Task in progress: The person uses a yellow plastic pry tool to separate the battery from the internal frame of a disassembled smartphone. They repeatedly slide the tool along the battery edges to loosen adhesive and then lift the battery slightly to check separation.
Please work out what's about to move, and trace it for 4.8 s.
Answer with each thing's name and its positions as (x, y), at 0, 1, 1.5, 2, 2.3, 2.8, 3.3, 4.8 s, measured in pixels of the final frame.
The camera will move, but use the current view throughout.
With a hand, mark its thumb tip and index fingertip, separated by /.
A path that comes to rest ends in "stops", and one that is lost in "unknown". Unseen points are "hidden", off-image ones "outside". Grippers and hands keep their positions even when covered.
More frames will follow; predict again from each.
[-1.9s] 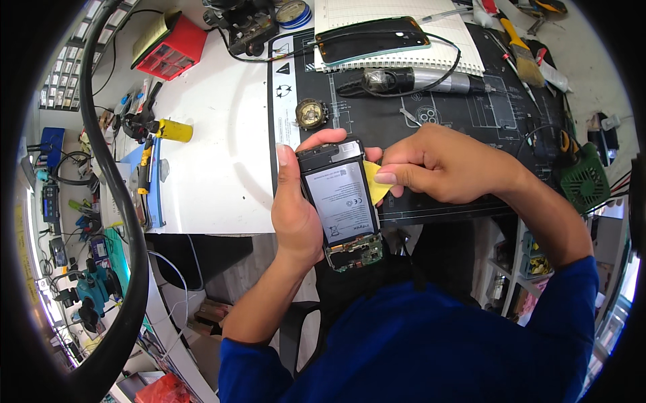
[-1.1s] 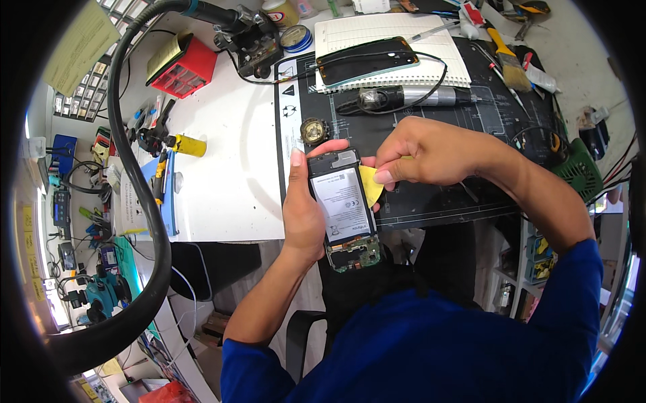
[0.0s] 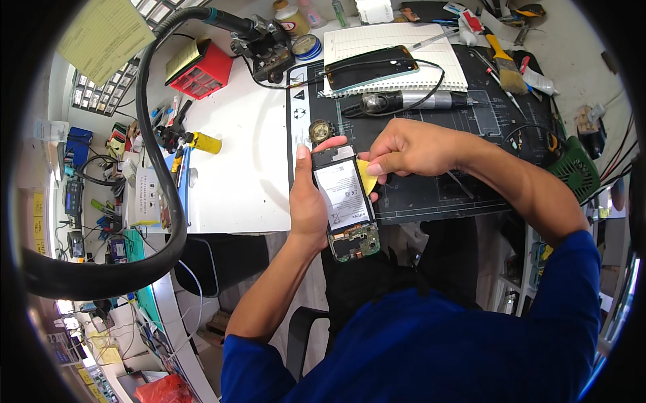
opened smartphone with exposed battery: (345, 203) (342, 202) (343, 203) (345, 201) (339, 207) (352, 221) (341, 189) (350, 191)
yellow plastic pry tool: (370, 174) (370, 177) (369, 179) (371, 177) (369, 179) (387, 197) (387, 178) (382, 195)
left hand: (298, 147)/(346, 140) (295, 145)/(343, 138) (295, 146)/(344, 139) (299, 143)/(348, 137) (296, 146)/(347, 139) (307, 155)/(357, 144) (351, 120)/(361, 137) (354, 210)/(348, 164)
right hand: (367, 171)/(378, 183) (372, 176)/(396, 191) (369, 179)/(393, 196) (370, 177)/(398, 192) (370, 172)/(405, 183) (395, 190)/(428, 198) (394, 191)/(407, 185) (411, 183)/(439, 185)

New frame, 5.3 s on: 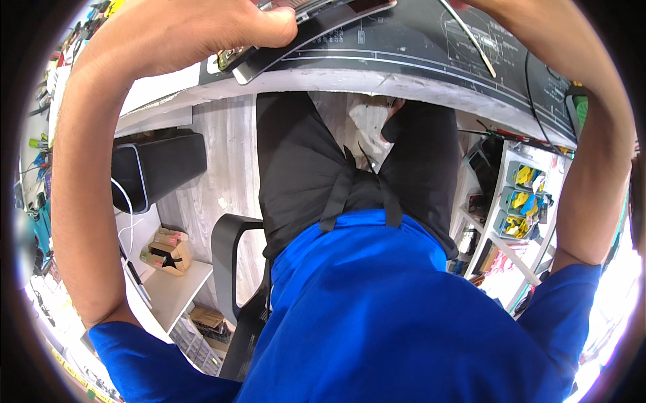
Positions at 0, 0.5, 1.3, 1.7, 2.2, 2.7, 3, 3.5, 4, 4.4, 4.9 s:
opened smartphone with exposed battery: (303, 20) (288, 5) (287, 3) (295, 17) (285, 13) (302, 20) (306, 25) (307, 26) (308, 23) stops
yellow plastic pry tool: outside outside outside (352, 3) outside (363, 8) (362, 8) (398, 23) (411, 24) (419, 19) (410, 19)
left hand: (298, 32)/outside (292, 26)/outside (297, 31)/outside (261, 94)/(264, 7) (247, 60)/(251, 11) (264, 66)/(267, 22) (271, 67)/(288, 15) (277, 65)/(282, 18) (283, 59)/(280, 14) stops
right hand: outside outside outside outside outside (419, 11)/outside (418, 14)/outside (451, 20)/outside (469, 16)/outside (473, 13)/outside (470, 18)/outside

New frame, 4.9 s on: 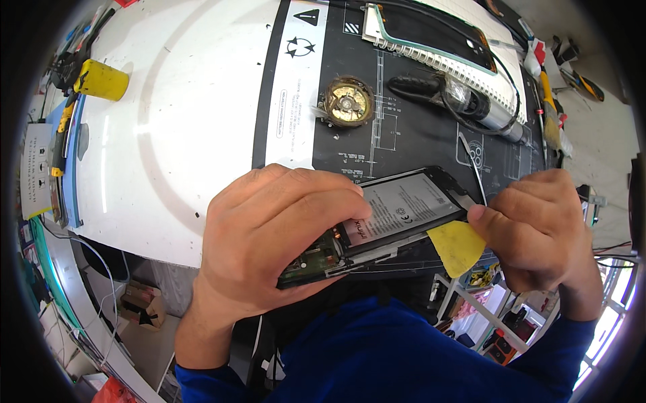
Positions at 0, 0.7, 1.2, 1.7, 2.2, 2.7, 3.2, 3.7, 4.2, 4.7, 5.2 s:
yellow plastic pry tool: (460, 245) (463, 245) (460, 246) (454, 247) (444, 248) (439, 249) (435, 250) (442, 245) (438, 255) (429, 252) (418, 251)
left hand: (346, 253)/(356, 211) (348, 248)/(358, 211) (347, 251)/(355, 210) (348, 252)/(355, 209) (346, 253)/(355, 208) (347, 253)/(355, 208) (345, 255)/(356, 208) (340, 238)/(352, 205) (337, 250)/(356, 205) (343, 251)/(355, 204) (344, 250)/(356, 205)
right hand: (500, 240)/(480, 216) (485, 230)/(487, 218) (479, 226)/(485, 221) (477, 219)/(483, 220) (470, 214)/(482, 225) (467, 213)/(483, 233) (464, 213)/(482, 237) (477, 232)/(476, 222) (464, 236)/(479, 243) (465, 257)/(473, 243) (450, 235)/(473, 250)

